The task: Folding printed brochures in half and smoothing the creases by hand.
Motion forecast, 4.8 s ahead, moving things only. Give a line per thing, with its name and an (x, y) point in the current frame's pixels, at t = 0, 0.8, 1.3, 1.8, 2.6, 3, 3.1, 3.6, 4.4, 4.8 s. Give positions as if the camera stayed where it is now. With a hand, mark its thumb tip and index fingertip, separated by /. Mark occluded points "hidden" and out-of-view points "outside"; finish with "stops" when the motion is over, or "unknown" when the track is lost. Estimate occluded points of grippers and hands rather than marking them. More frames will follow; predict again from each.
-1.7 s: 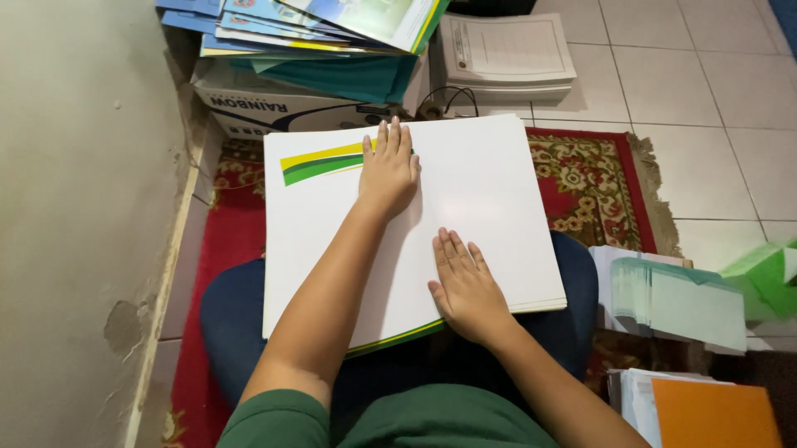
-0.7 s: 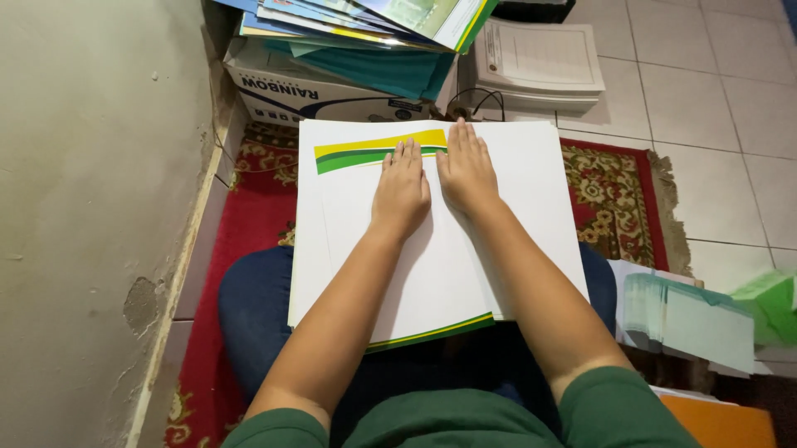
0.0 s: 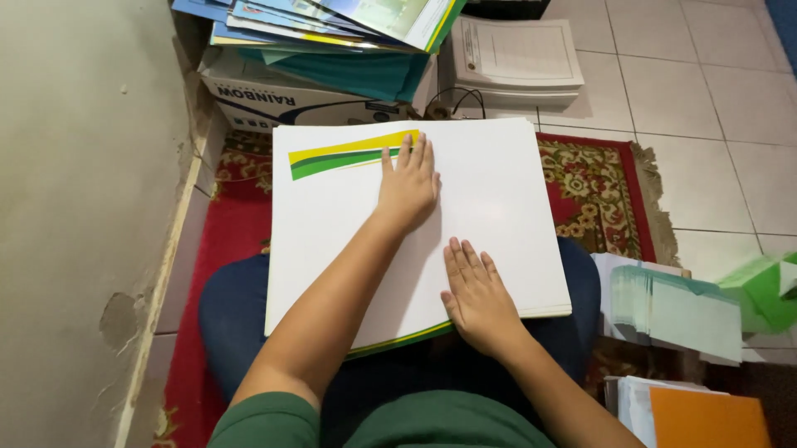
left hand: (437, 175)/(429, 145) (415, 207)/(402, 177) (426, 208)/(411, 177) (436, 147)/(413, 119) (406, 174)/(402, 142) (409, 175)/(403, 142) (408, 175)/(405, 141) (431, 169)/(436, 141) (418, 173)/(416, 143) (415, 177)/(418, 145)
right hand: (442, 292)/(446, 250) (423, 183)/(431, 150) (436, 225)/(445, 190) (445, 272)/(453, 232) (420, 194)/(421, 155) (412, 167)/(418, 131) (419, 191)/(425, 153) (438, 273)/(444, 234) (425, 200)/(432, 167) (421, 158)/(428, 128)

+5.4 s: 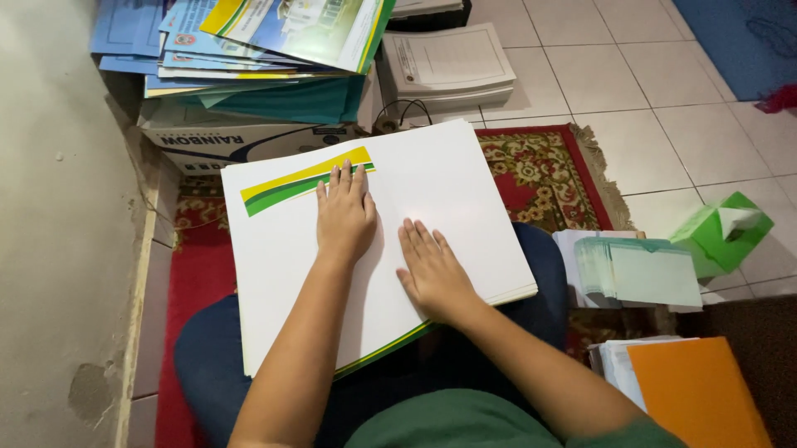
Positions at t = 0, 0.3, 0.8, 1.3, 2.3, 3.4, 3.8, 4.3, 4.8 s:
brochure with green and yellow stripes: (339, 264) (335, 268) (341, 263) (341, 260) (341, 261) (255, 17) (265, 25) stops
left hand: (367, 198)/(362, 168) (382, 192)/(376, 164) (374, 192)/(365, 166) (370, 199)/(365, 170) (368, 197)/(363, 170) (369, 267)/(368, 254) (376, 263)/(371, 252) (409, 289)/(426, 234) (446, 327)/(454, 254)
right hand: (397, 269)/(400, 231) (397, 278)/(399, 239) (386, 252)/(389, 217) (379, 214)/(380, 181) (434, 281)/(424, 256) (341, 14)/outside (327, 152)/(312, 114) (412, 276)/(404, 227) (437, 277)/(411, 229)

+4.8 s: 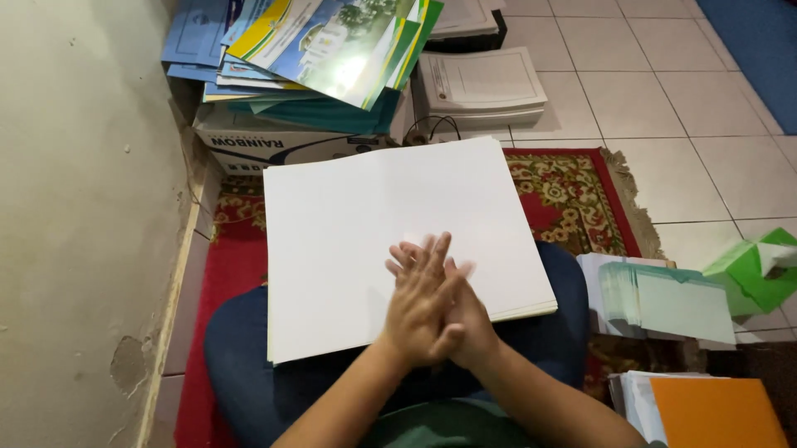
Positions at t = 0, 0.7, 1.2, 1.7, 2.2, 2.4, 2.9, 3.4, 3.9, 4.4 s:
brochure with green and yellow stripes: (401, 243) (401, 243) (401, 243) (395, 248) (393, 247) (394, 243) (401, 244) (401, 251) (416, 252) (364, 262)
left hand: (462, 325)/(471, 260) (403, 267)/(402, 236) (403, 266)/(400, 236) (403, 267)/(402, 238) (403, 267)/(402, 237) (403, 266)/(401, 236) (403, 264)/(397, 234) (404, 265)/(398, 235) (356, 247)/(385, 237) (302, 277)/(301, 258)
right hand: (455, 279)/(432, 236) (525, 266)/(531, 249) (510, 252)/(525, 235) (466, 132)/(470, 138) (472, 140)/(477, 141) (497, 107)/(494, 115) (571, 183)/(535, 194) (549, 251)/(536, 223) (503, 266)/(455, 251) (463, 274)/(456, 263)

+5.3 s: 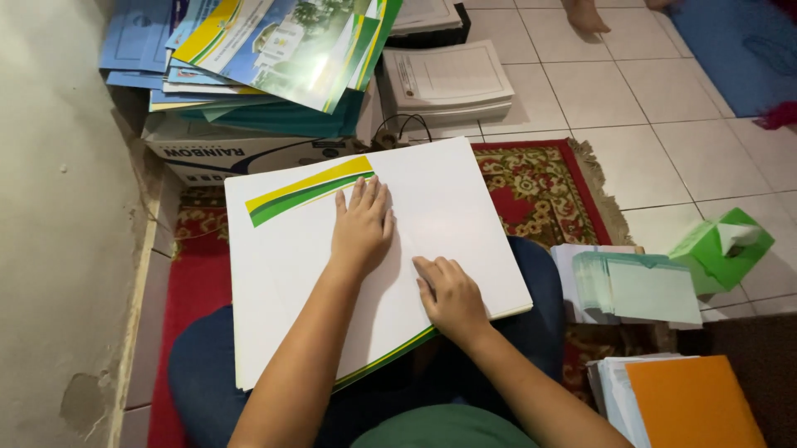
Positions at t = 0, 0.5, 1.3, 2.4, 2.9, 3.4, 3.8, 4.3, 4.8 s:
left hand: (391, 214)/(385, 188) (386, 215)/(384, 187) (389, 209)/(383, 188) (389, 205)/(374, 184) (385, 204)/(366, 183) (379, 207)/(361, 182) (379, 210)/(362, 186) (397, 221)/(399, 198) (394, 217)/(390, 196)
right hand: (420, 279)/(414, 262) (404, 279)/(405, 243) (384, 242)/(386, 207) (370, 226)/(363, 187) (380, 242)/(372, 205) (362, 220)/(354, 180) (372, 239)/(363, 201) (351, 200)/(349, 163) (393, 278)/(397, 241)

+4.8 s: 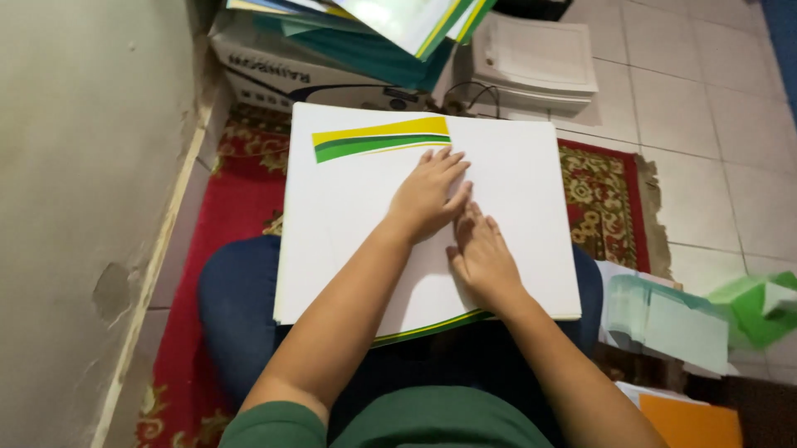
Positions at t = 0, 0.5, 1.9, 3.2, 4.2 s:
left hand: (469, 186)/(468, 163) (458, 178)/(461, 150) (485, 200)/(488, 185) (451, 143)/(441, 177) (415, 159)/(408, 134)
right hand: (447, 247)/(457, 211) (435, 180)/(438, 143) (421, 166)/(443, 125) (432, 171)/(438, 131) (419, 143)/(428, 108)

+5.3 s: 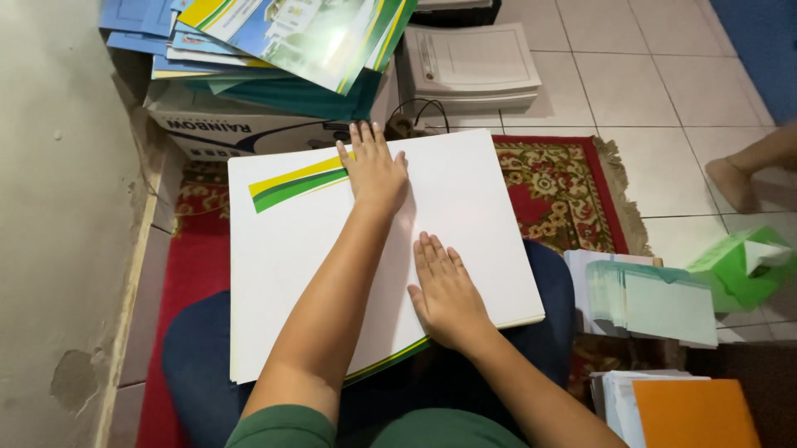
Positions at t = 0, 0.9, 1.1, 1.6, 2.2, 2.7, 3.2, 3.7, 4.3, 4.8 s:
left hand: (403, 154)/(375, 128) (399, 176)/(401, 136) (398, 193)/(407, 153) (366, 174)/(352, 147) stops
right hand: (409, 287)/(417, 244) (411, 285)/(405, 251) (408, 285)/(405, 252) (404, 283)/(403, 243) (379, 202)/(382, 165) (390, 237)/(395, 200) (377, 189)/(376, 155) (397, 253)/(402, 215) (381, 209)/(387, 174) (385, 222)/(390, 187)

